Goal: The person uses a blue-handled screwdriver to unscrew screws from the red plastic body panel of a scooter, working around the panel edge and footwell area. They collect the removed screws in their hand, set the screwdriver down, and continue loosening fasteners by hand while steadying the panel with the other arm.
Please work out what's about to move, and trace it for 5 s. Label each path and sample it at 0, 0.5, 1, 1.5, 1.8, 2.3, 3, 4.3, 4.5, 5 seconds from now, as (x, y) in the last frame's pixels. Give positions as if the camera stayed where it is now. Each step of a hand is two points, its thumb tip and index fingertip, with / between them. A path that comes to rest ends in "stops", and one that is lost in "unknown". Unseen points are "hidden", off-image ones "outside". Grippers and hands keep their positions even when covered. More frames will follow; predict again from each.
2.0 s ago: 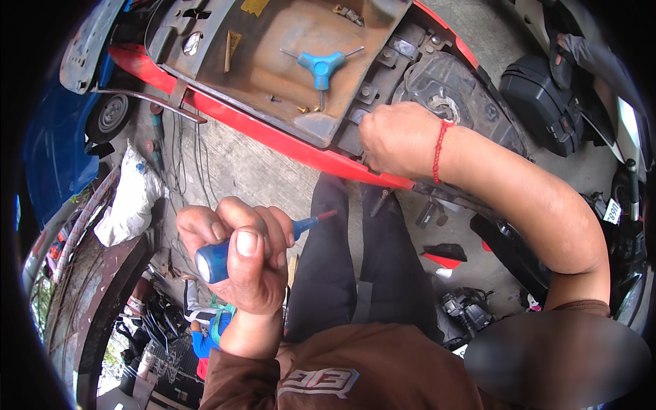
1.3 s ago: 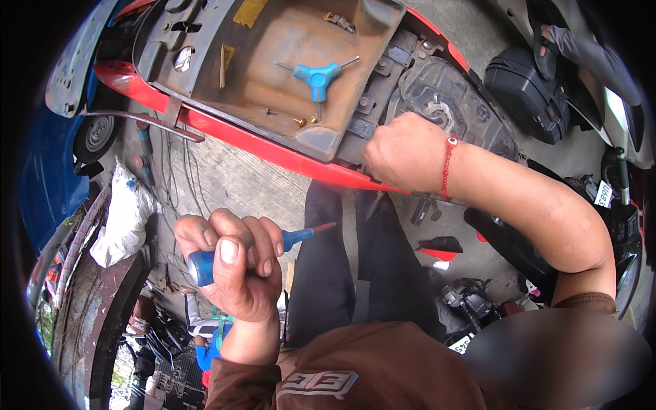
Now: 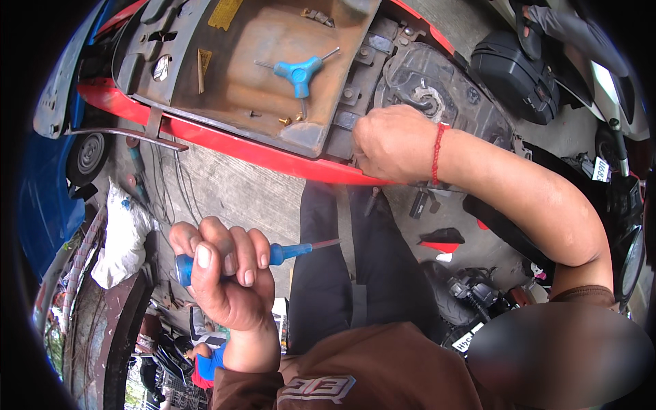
blue-handled screwdriver: (262, 255) (258, 251) (318, 176) (347, 190) (354, 207) (368, 201) (394, 235) (416, 224) (399, 228) (387, 244)
silver screw with washer: hidden (365, 169) (359, 163) (360, 164) (359, 164) (361, 166) (394, 162) hidden hidden hidden
left hand: (201, 244)/(199, 246) (111, 295)/(130, 267) (372, 184)/(321, 131) (391, 193)/(354, 150) (379, 237)/(334, 176) (413, 226)/(398, 177) (403, 311)/(414, 222) (438, 291)/(442, 243) (428, 287)/(414, 245) (428, 275)/(430, 241)
right hand: (370, 155)/(379, 155) (367, 153)/(369, 149) (374, 159)/(361, 152) (373, 161)/(361, 155) (374, 162)/(365, 158) (373, 164)/(364, 160) (375, 171)/(378, 165) (372, 163)/(373, 157) (366, 166)/(370, 161) (365, 171)/(364, 162)

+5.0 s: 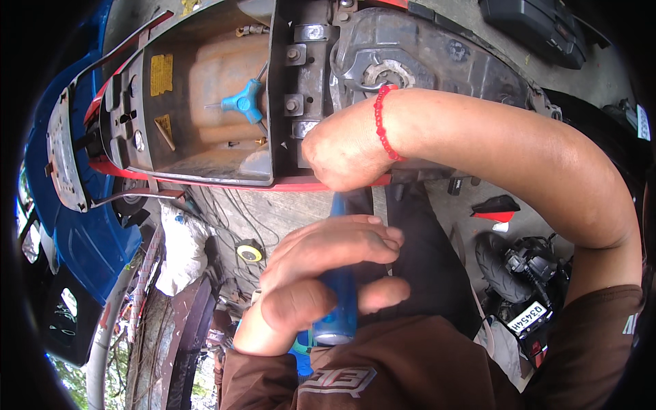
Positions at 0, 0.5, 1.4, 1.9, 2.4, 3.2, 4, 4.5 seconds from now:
blue-handled screwdriver: (336, 269) (337, 272) (344, 246) (324, 275) (294, 306) (144, 318) outside outside
silver screw with washer: hidden (336, 170) (342, 166) (347, 169) (354, 134) (255, 141) stops
left hand: (399, 296)/(382, 266) (403, 290)/(375, 277) (395, 284)/(321, 299) (380, 348)/(319, 349) (335, 377)/(268, 358) (140, 377)/(101, 312) outside outside
right hand: (353, 171)/(353, 160) (363, 165)/(358, 161) (350, 160)/(344, 153) (344, 151)/(340, 143) (344, 150)/(343, 137) (329, 39)/(317, 25) (373, 9)/outside (376, 6)/outside

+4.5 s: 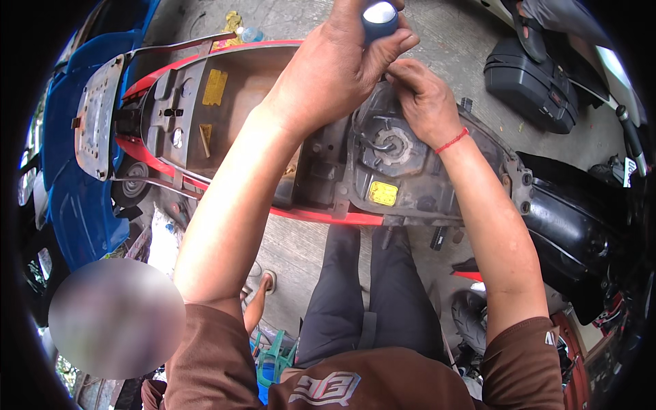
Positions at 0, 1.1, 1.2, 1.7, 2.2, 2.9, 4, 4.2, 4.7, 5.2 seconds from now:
blue-handled screwdriver: (379, 27) (368, 42) (369, 39) hidden hidden hidden hidden (368, 17) (374, 26) (379, 33)
left hand: (395, 39)/(385, 5) (355, 36)/(345, 23) (350, 36)/(344, 20) (363, 37)/(395, 7) (316, 57)/(423, 97) (415, 21)/(408, 27) (427, 7)/outside outside (469, 31)/outside outside
right hand: (395, 79)/(377, 62) (385, 77)/(374, 60) (382, 76)/(371, 60) (313, 33)/(351, 17) (285, 29)/outside outside (303, 12)/outside (316, 5)/outside outside (376, 19)/(376, 12)

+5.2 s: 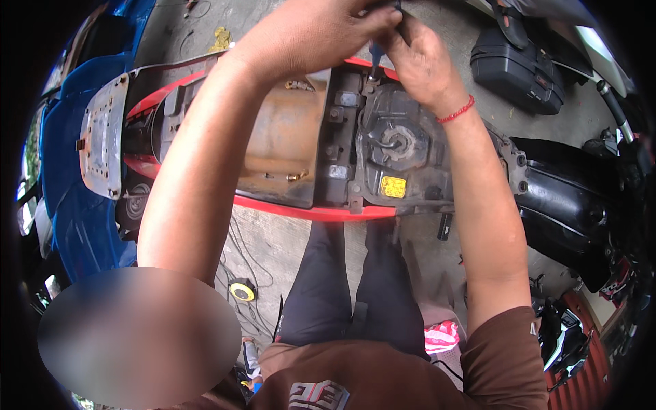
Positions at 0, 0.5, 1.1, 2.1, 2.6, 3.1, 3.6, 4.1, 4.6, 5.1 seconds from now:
blue-handled screwdriver: (377, 43) (382, 17) (395, 28) (401, 29) (361, 32) (381, 44) (395, 33) (394, 30) (411, 33) (411, 39)
left hand: (405, 10)/outside (407, 28)/outside (425, 36)/(403, 0) (404, 45)/(388, 3) (414, 44)/(376, 24) (369, 92)/(361, 76) (367, 78)/(371, 82) (368, 77)/(383, 79) (358, 74)/(376, 76) (358, 67)/(381, 74)
right hand: (373, 30)/(370, 22) (368, 37)/(379, 16) (380, 43)/(383, 22) (379, 59)/(386, 33) (378, 65)/(385, 44) (375, 45)/(378, 26) (386, 35)/(398, 9) (384, 33)/(392, 10) (401, 39)/(408, 14) (402, 42)/(401, 14)

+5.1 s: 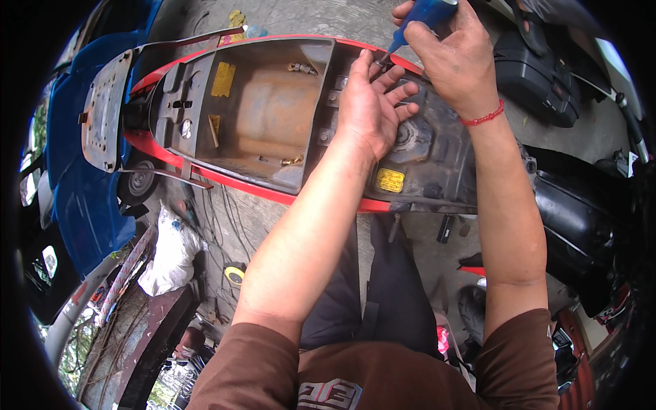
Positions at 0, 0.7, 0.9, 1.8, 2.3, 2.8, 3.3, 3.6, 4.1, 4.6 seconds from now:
blue-handled screwdriver: (418, 23) (418, 31) (423, 37) (540, 137) (537, 162) (532, 157) (439, 109) (433, 113) (429, 112) (406, 121)
silver screw: (381, 65) (379, 66) (381, 65) hidden hidden hidden (369, 74) (375, 64) stops
left hand: (363, 51)/(388, 62) (367, 45)/(390, 57) (378, 65)/(358, 52) (373, 67)/(364, 58) (372, 65)/(359, 54) (370, 61)/(358, 56) (366, 82)/(357, 74) (375, 84)/(367, 69) (374, 85)/(364, 69) (374, 74)/(369, 60)
right hand: (408, 25)/outside (414, 27)/outside (420, 39)/(428, 10) (564, 150)/(574, 124) (561, 178)/(573, 149) (554, 172)/(568, 146) (452, 127)/(469, 120) (434, 132)/(460, 131) (431, 129)/(457, 131) (411, 140)/(409, 152)

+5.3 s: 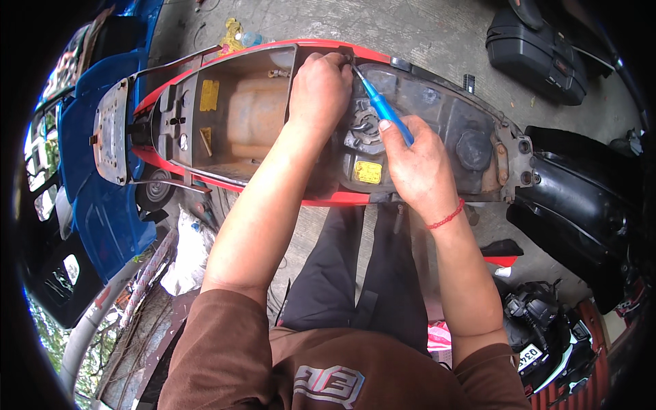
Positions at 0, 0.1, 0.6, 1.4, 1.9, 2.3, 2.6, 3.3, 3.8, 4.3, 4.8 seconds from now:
blue-handled screwdriver: (383, 109) (381, 111) (387, 109) (307, 9) (330, 13) (327, 6) (335, 10) (334, 10) (332, 24) stops
left hand: (347, 67)/(342, 57) (347, 66)/(341, 55) (356, 78)/(350, 50) (315, 13)/outside (332, 30)/outside (330, 4)/outside (332, 9)/outside outside outside outside outside
right hand: (382, 121)/(393, 135) (380, 120)/(389, 135) (389, 127)/(404, 132) (347, 76)/(348, 64) (348, 75)/(351, 63) (338, 79)/(353, 66) (338, 76)/(350, 64) (338, 73)/(349, 62) (332, 76)/(350, 63) (339, 64)/(347, 60) (326, 75)/(348, 58)

